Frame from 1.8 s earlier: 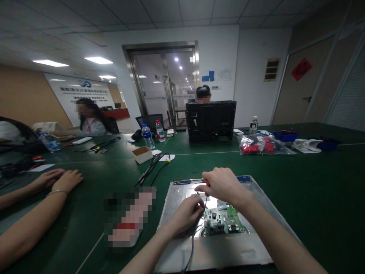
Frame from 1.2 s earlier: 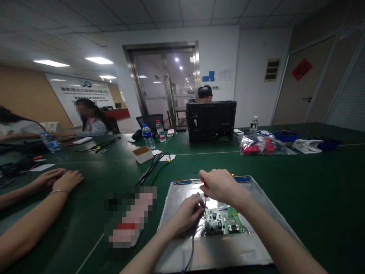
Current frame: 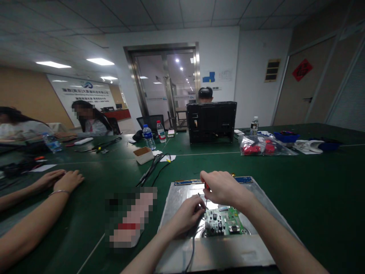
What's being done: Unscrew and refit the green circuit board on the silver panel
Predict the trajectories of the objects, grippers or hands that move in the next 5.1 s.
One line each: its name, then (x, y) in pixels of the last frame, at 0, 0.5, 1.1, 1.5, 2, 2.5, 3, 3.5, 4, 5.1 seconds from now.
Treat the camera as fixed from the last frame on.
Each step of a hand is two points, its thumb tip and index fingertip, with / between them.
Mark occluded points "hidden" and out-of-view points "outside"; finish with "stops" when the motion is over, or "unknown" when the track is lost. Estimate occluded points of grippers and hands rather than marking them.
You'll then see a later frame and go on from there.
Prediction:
right hand: (207, 190)/(203, 184) (199, 189)/(209, 188) (203, 190)/(207, 184) (207, 188)/(204, 181) (199, 191)/(206, 185) (208, 188)/(205, 184) (204, 186)/(207, 185) (199, 188)/(207, 188) (201, 191)/(204, 184) (204, 190)/(205, 185)

